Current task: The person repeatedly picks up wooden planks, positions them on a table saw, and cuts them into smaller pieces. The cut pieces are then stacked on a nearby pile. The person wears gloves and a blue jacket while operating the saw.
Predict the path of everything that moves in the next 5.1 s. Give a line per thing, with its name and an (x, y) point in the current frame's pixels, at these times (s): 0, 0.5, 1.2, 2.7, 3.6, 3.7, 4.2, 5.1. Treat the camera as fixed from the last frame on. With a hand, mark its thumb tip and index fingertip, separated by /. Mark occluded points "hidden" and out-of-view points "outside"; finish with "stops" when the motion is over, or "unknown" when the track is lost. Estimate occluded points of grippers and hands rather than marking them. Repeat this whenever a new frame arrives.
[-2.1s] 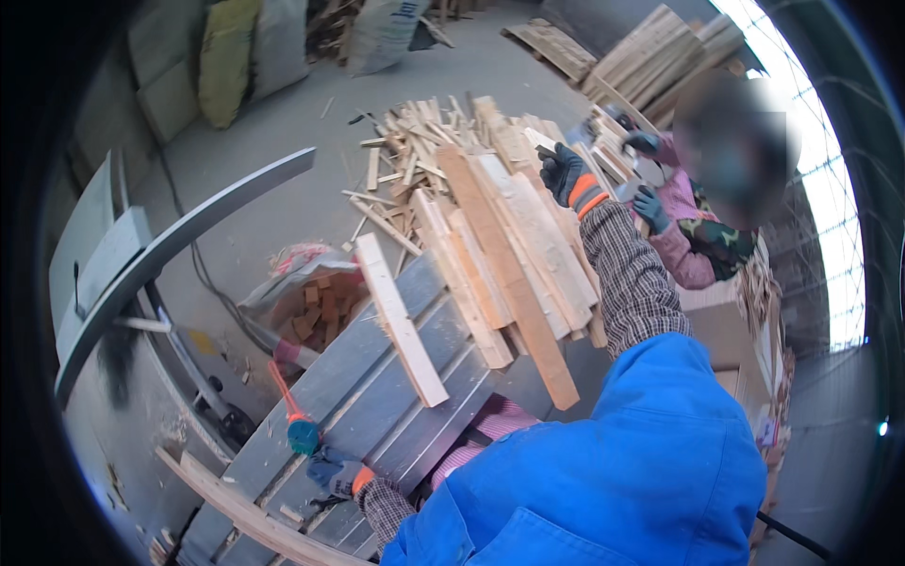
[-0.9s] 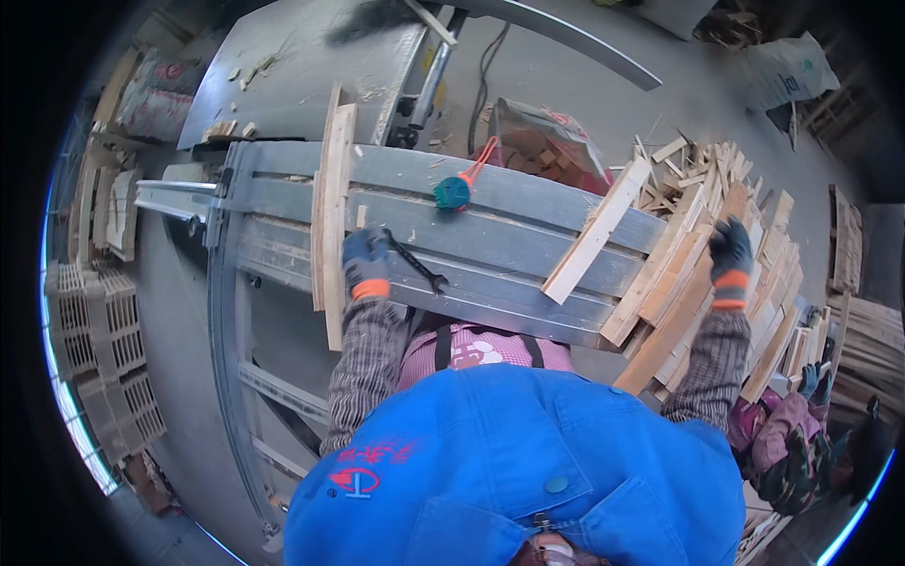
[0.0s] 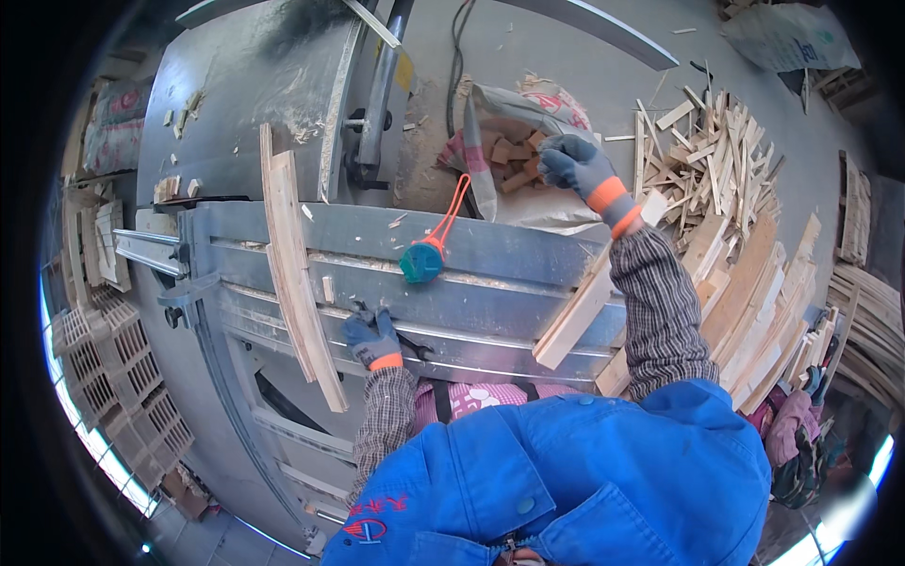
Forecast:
long layered wooden plank: (276, 255) (276, 255) hidden (301, 236) (290, 229) (289, 227) (297, 190) (292, 148)
small wooden spacer block: hidden hidden hidden (354, 180) (285, 232) (282, 228) hidden hidden
left hand: (383, 310)/(365, 318) (377, 334)/(368, 342) (364, 329)/(357, 340) (305, 317)/(301, 316) (279, 305)/(286, 304) (278, 302)/(284, 301) (290, 273)/(275, 269) (264, 202)/(256, 193)
right hand: (545, 153)/(541, 153) (515, 171)/(525, 164) (493, 175)/(505, 161) (353, 177)/(350, 166) (288, 238)/(281, 219) (286, 234)/(274, 213) (289, 179)/(285, 176) (287, 113)/(273, 112)

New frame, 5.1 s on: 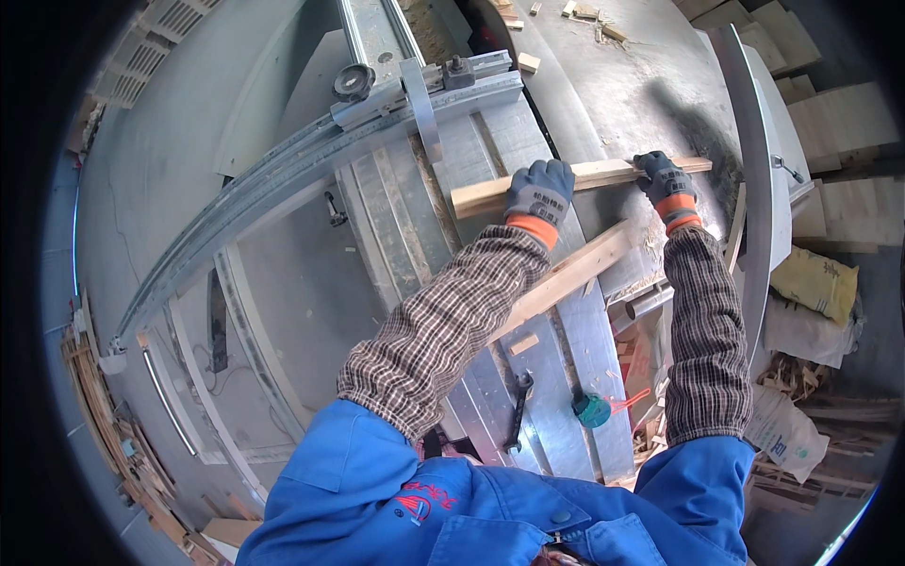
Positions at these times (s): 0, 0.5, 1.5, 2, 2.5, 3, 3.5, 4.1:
long layered wooden plank: (587, 177) (578, 146) (554, 105) (550, 99) (556, 96) (621, 119) (634, 152) (665, 225)
short layered wood block: hidden hidden hidden hidden hidden (494, 109) (495, 112) (503, 129)
metal sliding saw table with fence: (516, 311) (516, 311) (511, 308) (503, 308) (501, 309) (502, 307) (497, 305) (490, 302)
left hand: (552, 188)/(557, 171) (533, 144)/(539, 137) (498, 108)/(499, 79) (497, 123)/(496, 76) (500, 118)/(499, 75) (496, 121)/(490, 71) (484, 123)/(493, 74) (491, 139)/(491, 120)
right hand: (638, 180)/(633, 159) (622, 158)/(619, 141) (601, 114)/(591, 87) (596, 106)/(583, 81) (607, 104)/(587, 81) (624, 132)/(613, 108) (653, 195)/(667, 172) (670, 243)/(662, 245)

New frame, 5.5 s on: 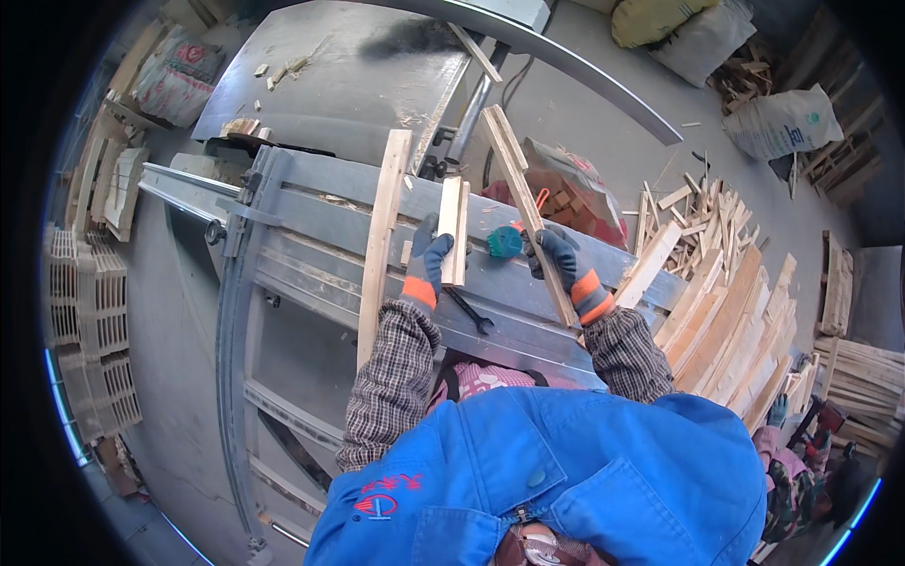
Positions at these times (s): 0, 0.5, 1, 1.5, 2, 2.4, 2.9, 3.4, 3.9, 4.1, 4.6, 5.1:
long layered wooden plank: (530, 212) (509, 255) (553, 283) (557, 279) (559, 226) (556, 261) (502, 325) (502, 325) (502, 325) hidden hidden hidden
short layered wood block: (452, 229) (527, 232) (595, 266) (765, 374) hidden hidden hidden hidden hidden hidden hidden hidden
short notched wood piece: hidden hidden (741, 400) (741, 400) (712, 377) (704, 313) (407, 181) (306, 160) (294, 175) stops
metal sliding saw table with fence: (445, 262) (445, 262) (445, 262) (445, 262) (445, 262) (445, 262) (445, 262) (445, 262) (442, 277) (444, 278) stops
left hand: (447, 236)/(440, 216) (534, 257)/(512, 226) (569, 293)/(569, 258) (580, 276)/(574, 251) (554, 269)/(541, 236) (545, 293)/(534, 259) (426, 243)/(400, 217) (279, 235)/(263, 230) (244, 275)/(233, 277) stops
right hand: (539, 234)/(530, 240) (527, 295)/(528, 285) (591, 289)/(582, 277) (744, 363)/(758, 360) (693, 393)/(715, 370) (687, 313)/(685, 291) (436, 175)/(426, 185) (318, 156)/(322, 165) (302, 172)/(312, 170) (307, 175)/(320, 176) (304, 187)/(310, 186) (296, 177)/(306, 181)

